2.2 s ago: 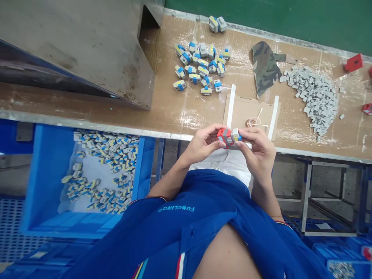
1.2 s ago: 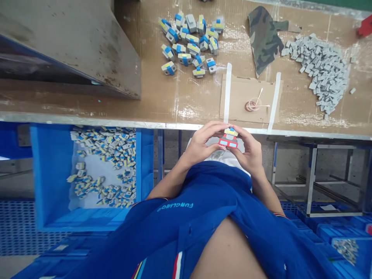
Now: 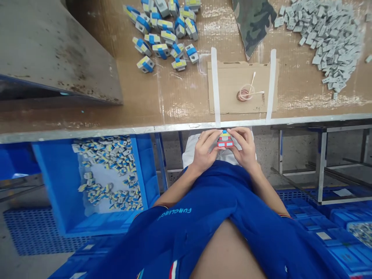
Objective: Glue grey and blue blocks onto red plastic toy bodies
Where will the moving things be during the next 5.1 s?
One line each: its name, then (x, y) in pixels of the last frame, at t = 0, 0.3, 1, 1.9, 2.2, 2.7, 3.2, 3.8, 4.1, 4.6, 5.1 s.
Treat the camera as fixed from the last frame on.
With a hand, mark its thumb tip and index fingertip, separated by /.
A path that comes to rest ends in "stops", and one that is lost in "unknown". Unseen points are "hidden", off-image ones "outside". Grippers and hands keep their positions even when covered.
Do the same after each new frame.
red toy body with windows: (225, 143) (225, 142) (224, 142) (219, 140) (220, 141) (214, 130) (214, 103) hidden hidden hidden hidden
grey, blue and yellow block: (225, 135) (225, 133) (224, 133) (227, 134) (226, 133) (219, 121) (225, 81) hidden hidden hidden hidden
left hand: (224, 146)/(223, 131) (223, 144)/(222, 130) (223, 144)/(220, 130) (215, 143)/(217, 127) (218, 142)/(219, 126) (213, 130)/(216, 118) (207, 106)/(215, 68) unknown
right hand: (228, 142)/(226, 130) (228, 142)/(227, 130) (226, 141)/(225, 129) (210, 148)/(215, 119) (210, 146)/(217, 119) (204, 136)/(210, 110) unknown

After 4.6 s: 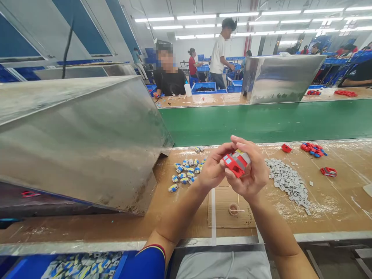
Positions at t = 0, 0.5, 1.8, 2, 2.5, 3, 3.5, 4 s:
right hand: (225, 169)/(237, 145) (226, 177)/(238, 146) (225, 176)/(237, 146) (225, 178)/(237, 146) (225, 176)/(240, 148) (227, 177)/(242, 149) (224, 183)/(239, 150) (223, 182)/(236, 148)

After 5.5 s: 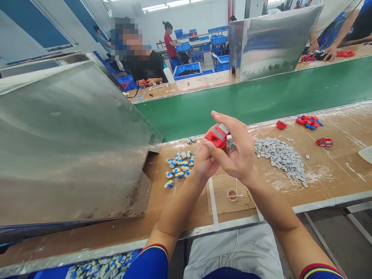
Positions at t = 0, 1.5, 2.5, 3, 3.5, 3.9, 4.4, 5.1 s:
red toy body with windows: (216, 139) (215, 159) (216, 156) (217, 157) (214, 157) (215, 154) (216, 153) (216, 149)
grey, blue and yellow block: (223, 129) (223, 149) (224, 145) (224, 146) (221, 147) (223, 143) (224, 142) (224, 140)
left hand: (214, 131)/(221, 126) (213, 155)/(222, 139) (206, 153)/(222, 133) (208, 152)/(221, 138) unknown
right hand: (206, 145)/(211, 120) (205, 177)/(210, 138) (205, 172)/(216, 134) (204, 171)/(211, 135) (204, 173)/(211, 134) (206, 168)/(214, 131) (207, 166)/(215, 129) (208, 159)/(215, 126)

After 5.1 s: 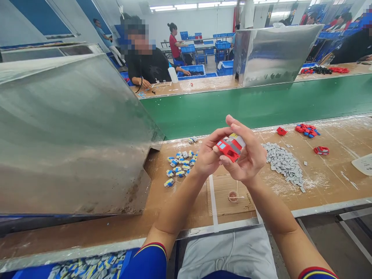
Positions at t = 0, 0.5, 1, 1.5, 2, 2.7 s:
red toy body with windows: (228, 149) (227, 140) (228, 139) (228, 143) (222, 143) (224, 137)
grey, blue and yellow block: (237, 140) (237, 131) (239, 131) (235, 133) (222, 131) (229, 124)
left hand: (226, 147)/(232, 131) (225, 138)/(234, 133) (228, 138)/(238, 141) (222, 144)/(228, 126) (220, 151)/(221, 126) (216, 129)/(228, 132)
right hand: (220, 158)/(232, 126) (220, 144)/(227, 119) (221, 143)/(228, 121) (224, 155)/(226, 123) (216, 153)/(218, 121) (222, 141)/(225, 115)

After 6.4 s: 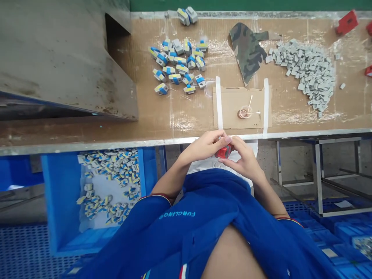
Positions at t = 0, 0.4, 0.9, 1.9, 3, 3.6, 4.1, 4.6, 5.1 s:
second red toy body with windows: (223, 149) (229, 135) (238, 136) (232, 129) (232, 128) (233, 129) (233, 130) (230, 127) (216, 115)
cotton swab: (252, 114) (252, 114) (252, 114) (252, 107) (255, 111) (244, 125) (244, 125) (250, 110) (251, 111)
left hand: (233, 137)/(224, 146) (234, 141)/(233, 132) (239, 144)/(241, 132) (230, 134)/(237, 123) (231, 132)/(234, 122) (232, 133)/(234, 126) (233, 133)/(235, 127) (231, 133)/(233, 123) (216, 121)/(219, 104)
right hand: (217, 160)/(220, 141) (228, 144)/(232, 125) (234, 140)/(240, 132) (255, 107)/(252, 107) (266, 108)/(269, 112) (244, 128)/(248, 126) (244, 127)/(246, 126) (254, 110)/(253, 112) (305, 88)/(301, 87)

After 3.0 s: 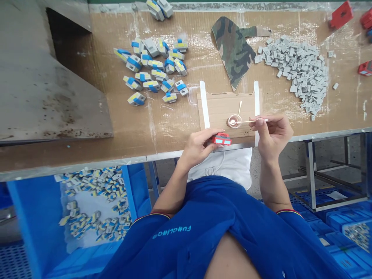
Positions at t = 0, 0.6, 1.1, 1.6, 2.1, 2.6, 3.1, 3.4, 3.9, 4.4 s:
second red toy body with windows: (222, 139) (223, 141) (223, 142) (219, 139) (201, 130) (205, 136) (207, 136) (212, 138) (213, 138) (211, 136)
cotton swab: (245, 122) (234, 139) (234, 138) (240, 120) stops
small flat grey piece: hidden hidden hidden hidden hidden hidden (273, 75) (263, 127) (221, 141) (217, 137)
left hand: (220, 144)/(224, 133) (222, 145)/(224, 137) (223, 145)/(225, 138) (220, 145)/(222, 134) (202, 137)/(204, 117) (210, 144)/(210, 121) (211, 144)/(210, 123) (217, 150)/(217, 132) (218, 149)/(220, 136) (217, 145)/(218, 133)
right hand: (257, 120)/(261, 123) (234, 142)/(238, 141) (234, 141)/(236, 142) (244, 122)/(243, 123) (298, 91)/(294, 89) (288, 84)/(286, 85) (274, 79)/(274, 80) (259, 124)/(261, 122) (223, 142)/(222, 139) (219, 137)/(218, 143)

